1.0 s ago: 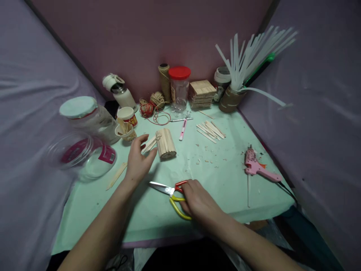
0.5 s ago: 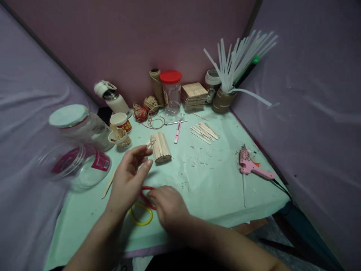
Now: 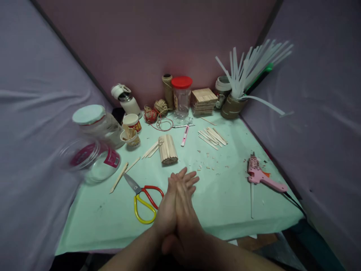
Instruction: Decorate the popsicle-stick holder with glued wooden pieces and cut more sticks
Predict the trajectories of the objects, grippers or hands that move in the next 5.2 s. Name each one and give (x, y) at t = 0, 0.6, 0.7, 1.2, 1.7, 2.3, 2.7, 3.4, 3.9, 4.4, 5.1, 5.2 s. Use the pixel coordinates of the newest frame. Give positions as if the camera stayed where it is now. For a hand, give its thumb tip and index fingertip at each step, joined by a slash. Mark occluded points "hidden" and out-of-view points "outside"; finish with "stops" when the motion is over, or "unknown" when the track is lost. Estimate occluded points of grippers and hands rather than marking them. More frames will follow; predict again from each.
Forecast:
cylindrical popsicle-stick holder: (168, 150) (168, 150) (169, 149) (179, 164) (176, 164) stops
left hand: (170, 173)/(187, 168) (173, 163)/(160, 132) (172, 163)/(164, 130) (181, 177)/(184, 142) (181, 184)/(175, 147) (208, 192)/(210, 196) (203, 177)/(208, 175) (200, 166)/(204, 169) (208, 176)/(211, 178) (212, 184)/(211, 182) (210, 183)/(209, 181) (209, 182)/(208, 180)
right hand: (153, 241)/(170, 182) (214, 182)/(211, 179) (224, 177)/(221, 175) (224, 173)/(222, 171) (216, 169)/(213, 168) (203, 163)/(200, 164) (210, 164)/(208, 166) (218, 165)/(217, 166) (224, 168)/(222, 168) (222, 162)/(220, 161) (216, 165)/(214, 167) (218, 164)/(216, 167)

